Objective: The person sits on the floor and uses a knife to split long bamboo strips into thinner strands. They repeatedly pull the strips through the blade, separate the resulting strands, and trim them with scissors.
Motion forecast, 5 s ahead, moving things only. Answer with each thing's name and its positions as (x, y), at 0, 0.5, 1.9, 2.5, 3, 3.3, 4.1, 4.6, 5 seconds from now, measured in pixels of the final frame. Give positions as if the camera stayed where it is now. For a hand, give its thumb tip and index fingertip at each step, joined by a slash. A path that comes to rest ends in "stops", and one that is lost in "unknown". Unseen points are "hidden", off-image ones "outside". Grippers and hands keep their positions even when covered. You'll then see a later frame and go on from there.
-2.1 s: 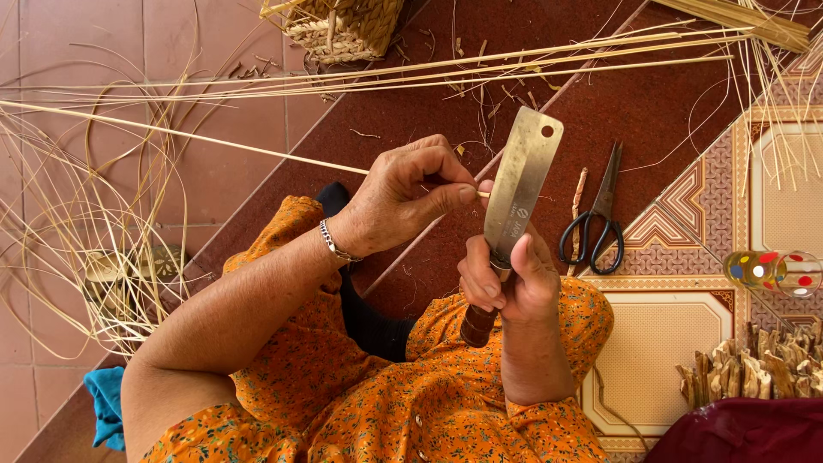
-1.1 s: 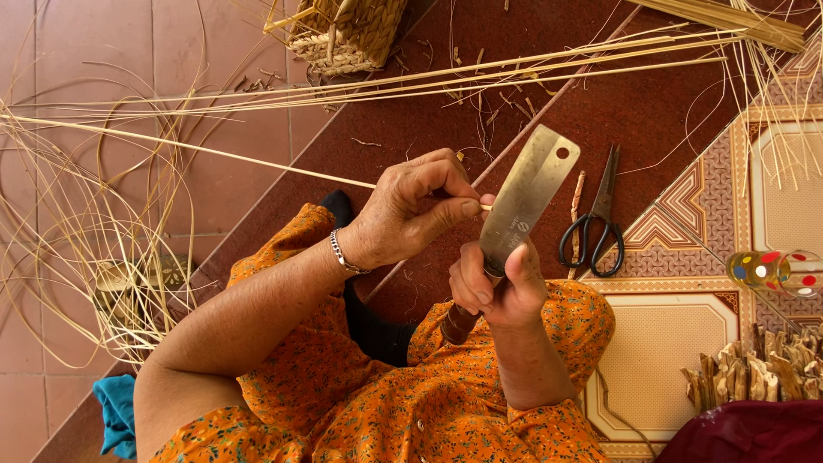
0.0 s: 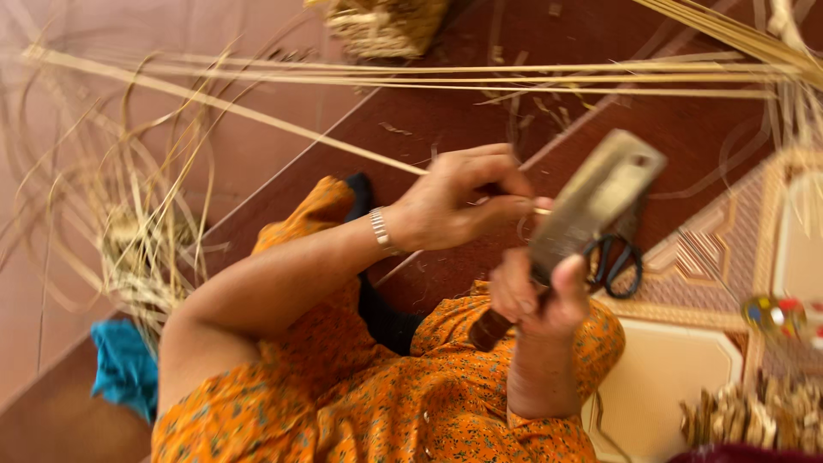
cleaver knife with wooden handle: (570, 231) (610, 207) (559, 231) (533, 221) (572, 225) (551, 224) (506, 216) (540, 195) (591, 194)
long bamboo strip: (283, 126) (356, 136) (295, 136) (300, 142) (322, 143) (328, 145) (329, 141) (351, 140) (427, 122)
left hand: (526, 211)/(519, 206) (569, 188)/(555, 179) (499, 211)/(488, 204) (504, 217)/(486, 214) (487, 201)/(471, 197) (490, 209)/(477, 205) (538, 227)/(553, 192) (513, 152)/(517, 144) outside/(335, 2)
right hand: (586, 262)/(538, 200) (632, 233)/(589, 171) (577, 249)/(518, 197) (553, 239)/(503, 207) (596, 242)/(510, 200) (572, 243)/(517, 202) (528, 216)/(499, 199) (571, 191)/(523, 175) (619, 185)/(581, 163)

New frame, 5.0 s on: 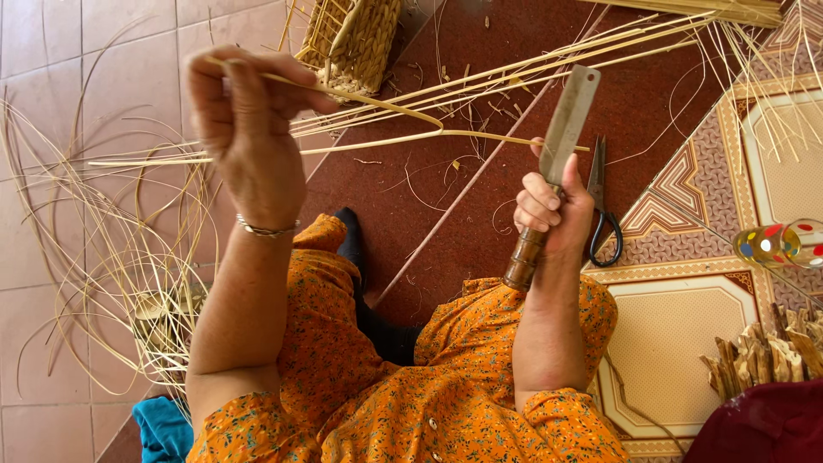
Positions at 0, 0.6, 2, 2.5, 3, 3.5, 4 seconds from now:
cleaver knife with wooden handle: (553, 172) (631, 162) (516, 162) (575, 158) (611, 153) (536, 155) (694, 203)
long bamboo strip: (373, 143) (430, 109) (458, 151) (472, 116) (448, 120) (491, 157) (481, 101)
left hand: (232, 63)/(258, 64) outside (495, 133)/(490, 136) (307, 4)/(341, 35) outside (486, 156)/(471, 93) (461, 118)/(457, 120)
right hand: (577, 158)/(534, 146) (663, 154)/(624, 137) (540, 155)/(504, 159) (603, 147)/(553, 148) (634, 160)/(577, 134) (553, 159)/(512, 148) (701, 216)/(680, 140)

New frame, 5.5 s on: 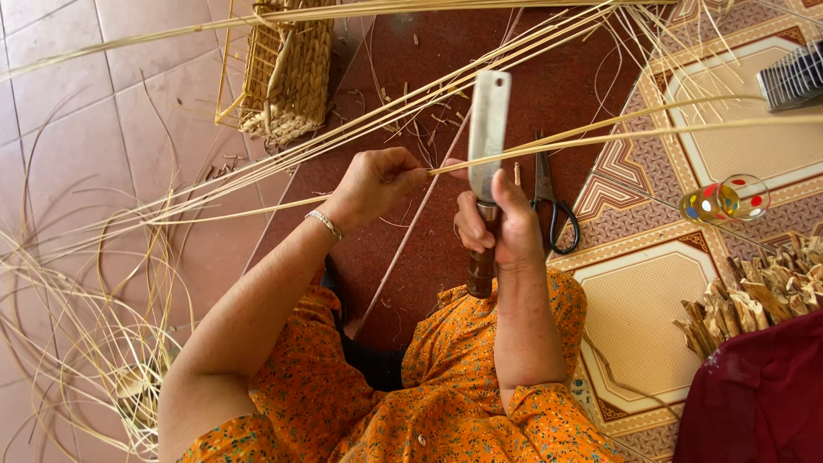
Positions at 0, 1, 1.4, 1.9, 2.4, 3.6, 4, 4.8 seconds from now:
cleaver knife with wooden handle: (485, 177) (477, 168) (492, 160) (517, 147) (539, 139) (471, 190) (469, 191) (483, 194)
long bamboo strip: (463, 165) (426, 160) (394, 144) (341, 126) (383, 134) (414, 196) (430, 198) (563, 139)
left hand: (426, 174)/(421, 167) (410, 137)/(415, 153) (152, 102)/(205, 134) outside outside/(14, 40) (412, 199)/(408, 200) (415, 205)/(411, 208) (560, 164)/(543, 156)
right hand: (499, 173)/(449, 173) (499, 155)/(450, 152) (515, 144)/(468, 145) (538, 127)/(493, 127) (570, 134)/(505, 113) (492, 186)/(425, 187) (489, 192)/(425, 195) (490, 202)/(482, 215)

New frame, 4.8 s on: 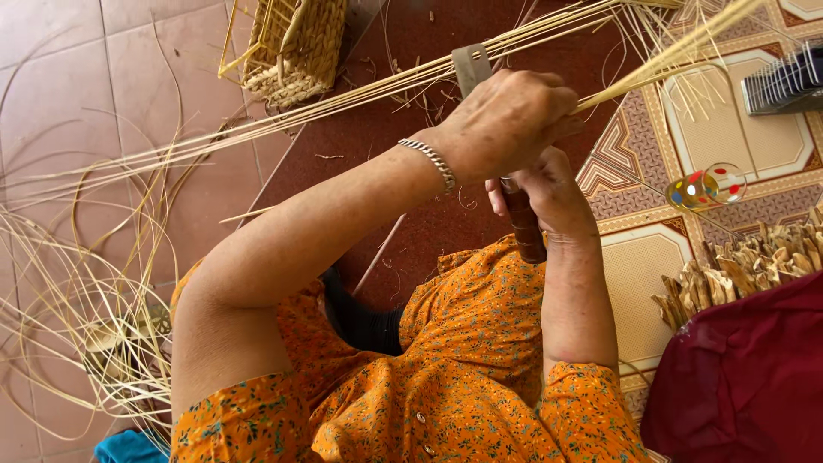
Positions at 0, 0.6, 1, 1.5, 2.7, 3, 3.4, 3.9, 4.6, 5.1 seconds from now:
cleaver knife with wooden handle: (499, 154) (566, 164) (555, 131) (525, 64) (497, 173) (491, 180) stops
long bamboo strip: (579, 105) (627, 92) (606, 72) (489, 79) (444, 92) (455, 102) (419, 106) (355, 126) (312, 163) (337, 183)
left hand: (572, 130)/(557, 123) (624, 104)/(604, 102) (600, 80)/(591, 101) (486, 78)/(493, 98) (313, 25)/(360, 60) (333, 41)/(379, 67) (332, 67)/(364, 100) (72, 186)/(139, 209) outside outside
right hand: (506, 160)/(494, 176) (557, 140)/(553, 162) (545, 117)/(537, 140) (527, 56)/(518, 83) (494, 150)/(496, 150) (534, 100)/(495, 88) (483, 52)/(467, 81) (478, 39)/(467, 66) (507, 41)/(494, 63) (348, 179)/(350, 161)

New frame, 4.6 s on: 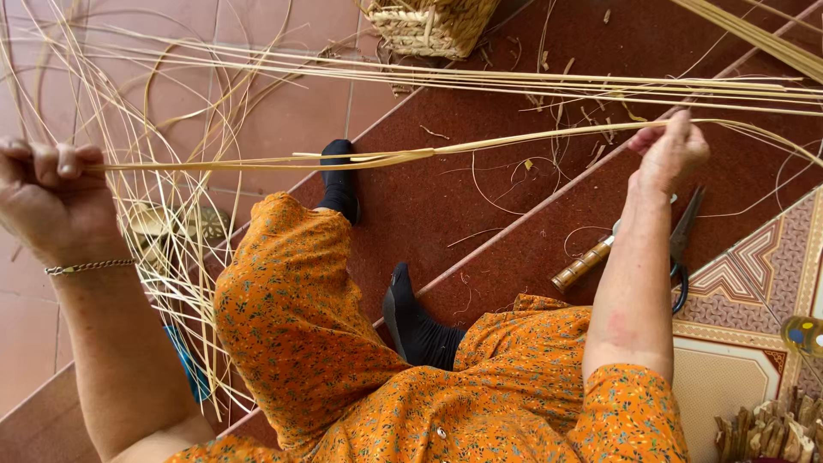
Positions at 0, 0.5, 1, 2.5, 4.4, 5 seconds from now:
long bamboo strip: (431, 152) (450, 185) (572, 171) (530, 172) (528, 180) (508, 184)
left hand: outside/(17, 156) (26, 114)/(56, 116) (129, 106)/(138, 18) (323, 158)/(353, 196) (705, 136)/(707, 47) (456, 201)/(458, 191)
right hand: (693, 92)/(663, 109) (460, 182)/(463, 158) (572, 148)/(558, 142) (670, 102)/(637, 114) (526, 164)/(510, 170) (546, 183)/(522, 170)

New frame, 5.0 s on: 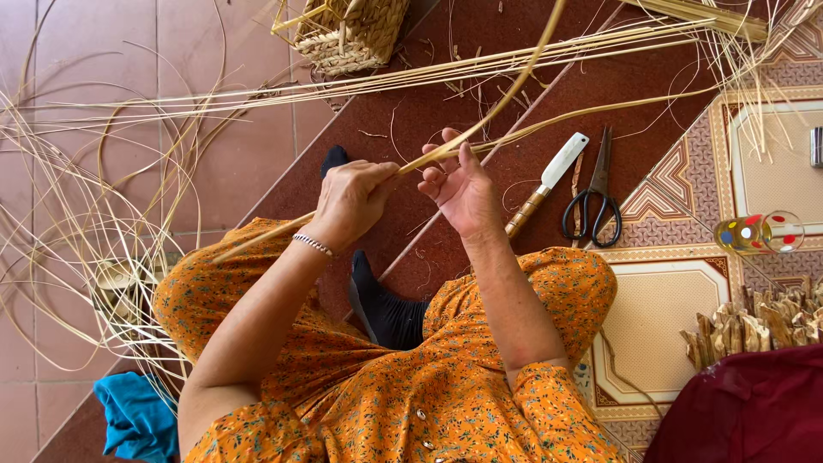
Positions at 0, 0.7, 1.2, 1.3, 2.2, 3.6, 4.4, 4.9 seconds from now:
long bamboo strip: (437, 154) (463, 293) (473, 302) (474, 305) (437, 252) (404, 216) (384, 267) (508, 153)
left hand: (395, 179)/(395, 171) (318, 354)/(329, 318) (252, 367)/(258, 318) (267, 393)/(258, 352) (331, 262)/(303, 270) (366, 236)/(357, 238) (391, 236)/(391, 211) (343, 315)/(386, 299)
right hand: (469, 145)/(446, 140) (459, 325)/(439, 342) (461, 283)/(441, 308) (457, 266)/(441, 290) (454, 158)/(448, 173) (409, 183)/(411, 197) (409, 171)/(411, 185) (402, 172)/(392, 175)

